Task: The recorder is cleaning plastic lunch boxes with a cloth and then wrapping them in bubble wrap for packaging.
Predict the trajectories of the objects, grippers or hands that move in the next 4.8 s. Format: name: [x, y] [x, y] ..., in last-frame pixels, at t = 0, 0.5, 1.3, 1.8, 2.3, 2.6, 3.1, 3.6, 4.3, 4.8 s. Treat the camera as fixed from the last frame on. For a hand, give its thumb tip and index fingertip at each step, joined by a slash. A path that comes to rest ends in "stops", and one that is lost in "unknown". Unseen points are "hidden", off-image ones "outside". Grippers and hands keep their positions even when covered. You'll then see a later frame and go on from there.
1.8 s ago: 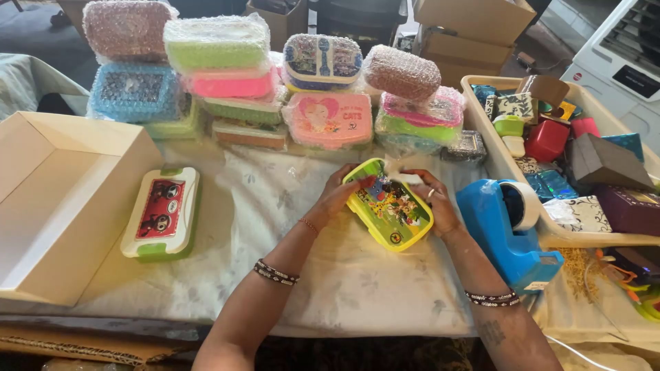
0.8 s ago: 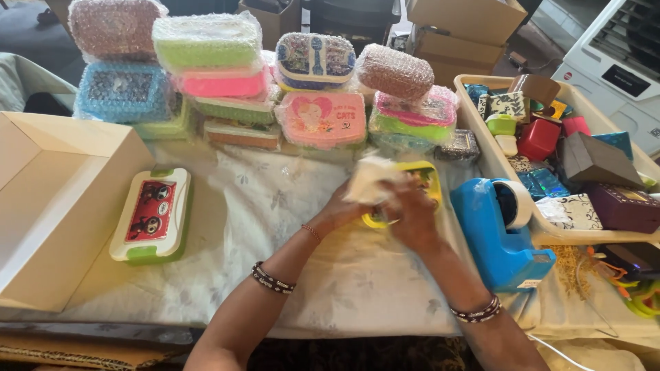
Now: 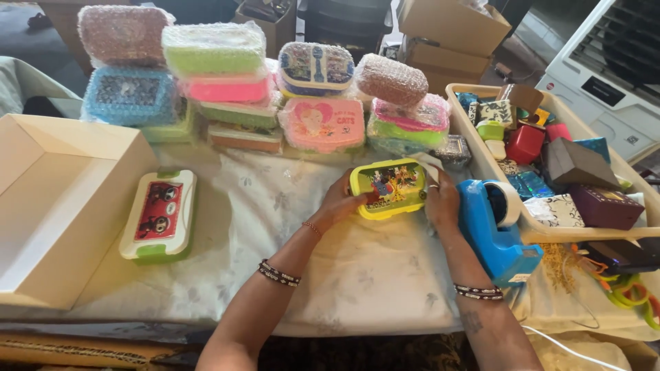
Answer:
yellow cartoon lunch box: [390, 189] [388, 187] [385, 182] [391, 187] [385, 185] [392, 182] [381, 186] [382, 178] [385, 175] [359, 157]
white cloth: [427, 167] [352, 143] [418, 157] [351, 173] [406, 150] [345, 174] [385, 150] [418, 197] [412, 194] [393, 205]
left hand: [376, 197]/[371, 172] [366, 197]/[362, 165] [370, 191]/[365, 168] [362, 198]/[365, 184] [372, 194]/[369, 167] [361, 203]/[364, 180] [370, 193]/[367, 168] [368, 187]/[361, 160] [377, 192]/[367, 161] [343, 159]/[332, 150]
right hand: [431, 180]/[430, 164] [367, 173]/[363, 141] [427, 175]/[423, 152] [361, 188]/[352, 164] [413, 158]/[414, 145] [356, 192]/[352, 166] [389, 170]/[388, 148] [428, 156]/[411, 155] [423, 155]/[405, 148] [386, 174]/[389, 157]

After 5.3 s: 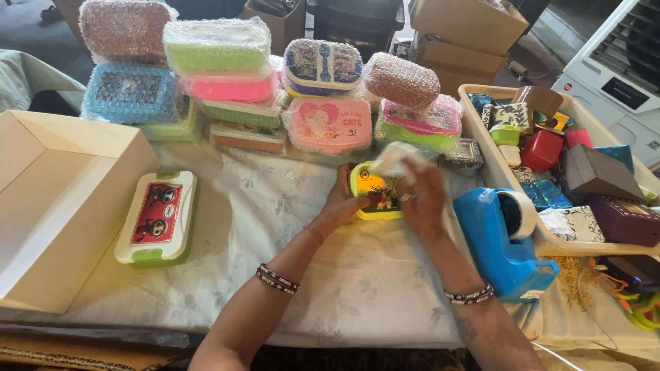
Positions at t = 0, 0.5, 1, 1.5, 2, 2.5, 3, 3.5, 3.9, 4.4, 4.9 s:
white cloth: [395, 160] [381, 156] [408, 151] [384, 156] [426, 178] [424, 178] [420, 176] [420, 177] [420, 176] [350, 183] [414, 158]
left hand: [374, 198]/[361, 166] [376, 194]/[368, 162] [380, 202]/[368, 159] [383, 205]/[370, 157] [377, 191]/[363, 154] [445, 361]/[487, 361] unknown
right hand: [400, 178]/[402, 160] [391, 173]/[391, 150] [414, 172]/[415, 153] [394, 174]/[396, 153] [422, 164]/[416, 160] [414, 167]/[414, 160] [411, 167]/[409, 162] [411, 169]/[409, 165] [412, 170]/[409, 162] [365, 197]/[374, 173] [424, 165]/[422, 155]

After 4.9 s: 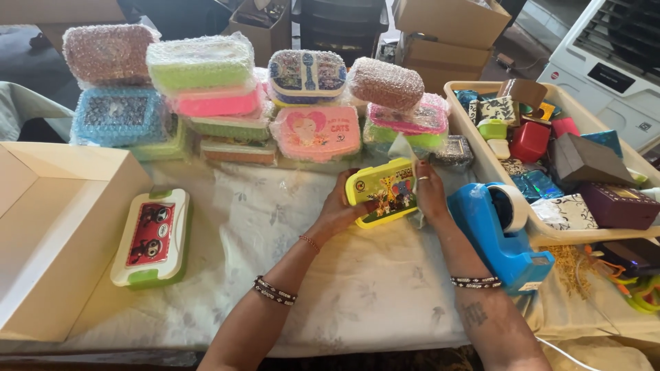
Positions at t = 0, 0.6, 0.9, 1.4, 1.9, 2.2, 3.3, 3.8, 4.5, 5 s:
yellow cartoon lunch box: [384, 193] [357, 171] [382, 194] [354, 168] [385, 197] [361, 178] [376, 193] [346, 173] [386, 194] [372, 190]
white cloth: [406, 160] [398, 208] [425, 183] [391, 206] [417, 180] [391, 218] [408, 167] [391, 208] [351, 179] [406, 189]
left hand: [376, 204]/[361, 171] [344, 177]/[332, 154] [350, 188]/[355, 173] [337, 172]/[322, 158] [378, 201]/[372, 185] [355, 179]/[349, 168] [352, 181]/[350, 169] [320, 167]/[314, 160] [368, 202]/[356, 176] [361, 200]/[352, 171]
right hand: [417, 166]/[415, 157] [411, 166]/[395, 156] [424, 159]/[400, 155] [407, 166]/[388, 161] [421, 161]/[399, 164] [399, 170]/[383, 163] [410, 169]/[401, 163] [386, 181]/[380, 171] [362, 198]/[353, 177] [413, 165]/[401, 160]

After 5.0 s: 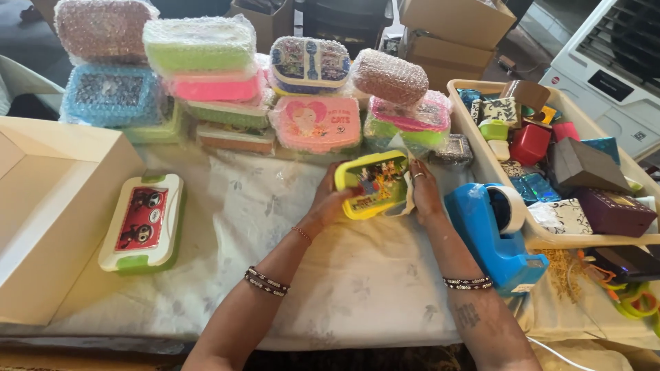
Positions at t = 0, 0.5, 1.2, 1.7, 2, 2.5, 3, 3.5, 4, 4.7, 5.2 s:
yellow cartoon lunch box: [373, 184] [375, 192] [380, 172] [350, 154] [348, 150] [372, 175] [386, 184] [385, 183] [386, 185] [375, 181] [352, 162]
white cloth: [407, 185] [414, 170] [414, 188] [374, 205] [377, 209] [410, 168] [372, 158] [407, 149] [380, 152] [408, 163] [388, 201]
left hand: [363, 194]/[355, 165] [342, 181]/[352, 167] [349, 174]/[356, 168] [338, 162]/[340, 153] [338, 164]/[333, 150] [360, 180]/[348, 164] [377, 201]/[360, 172] [379, 199]/[359, 173] [374, 202]/[369, 175] [363, 182]/[347, 153] [338, 163]/[323, 147]
right hand: [415, 162]/[403, 157] [419, 157]/[399, 157] [428, 157]/[407, 153] [394, 172]/[377, 164] [381, 175]/[378, 158] [414, 163]/[414, 154] [373, 183]/[370, 158] [414, 167]/[422, 148] [385, 180]/[387, 149] [416, 163]/[411, 156] [401, 167]/[388, 163]

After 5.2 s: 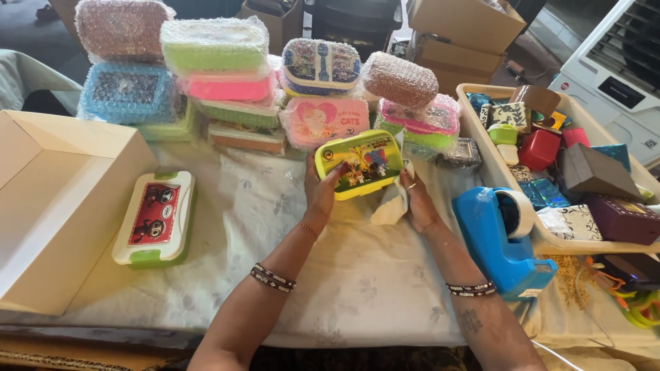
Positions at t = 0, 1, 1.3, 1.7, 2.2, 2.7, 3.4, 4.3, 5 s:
yellow cartoon lunch box: [359, 164] [361, 169] [367, 182] [389, 201] [368, 173] [362, 170] [380, 189] [389, 189] [387, 189]
white cloth: [393, 203] [392, 203] [406, 176] [414, 165] [409, 189] [395, 197] [412, 163] [426, 161] [383, 153]
left hand: [345, 164]/[330, 148] [359, 175]/[334, 149] [337, 160]/[320, 145] [373, 191]/[372, 176] [336, 162]/[336, 165] [361, 177]/[329, 144] [368, 188]/[350, 159] [383, 203]/[363, 168] [379, 197]/[362, 165]
right hand: [407, 170]/[394, 166] [384, 185]/[384, 164] [395, 185]/[399, 163] [417, 172]/[411, 164] [406, 172]/[400, 161] [399, 175]/[379, 175] [412, 170]/[413, 158] [429, 165]/[423, 160] [386, 180]/[388, 154]

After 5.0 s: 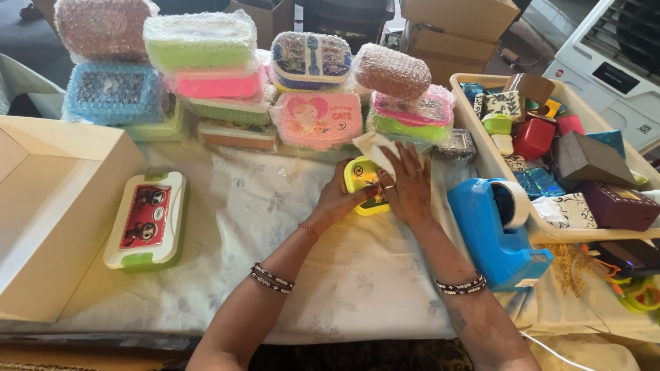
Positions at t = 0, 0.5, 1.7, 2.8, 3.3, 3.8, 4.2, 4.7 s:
yellow cartoon lunch box: [381, 184] [381, 183] [367, 164] [355, 169] [374, 181] [387, 184] [383, 181] [369, 164]
white cloth: [376, 148] [417, 156] [405, 191] [392, 173] [413, 159] [370, 154] [418, 176] [407, 188]
left hand: [373, 192]/[356, 161] [370, 193]/[356, 161] [352, 171]/[338, 148] [341, 161]/[320, 143] [360, 177]/[346, 154] [382, 205]/[361, 160] [375, 198]/[357, 161] [351, 168]/[337, 151]
right hand: [380, 175]/[381, 149] [425, 156]/[411, 155] [420, 160]/[396, 154] [385, 175]/[377, 167] [409, 162]/[403, 159] [377, 180]/[381, 152] [426, 157]/[416, 157] [412, 160]/[397, 161]

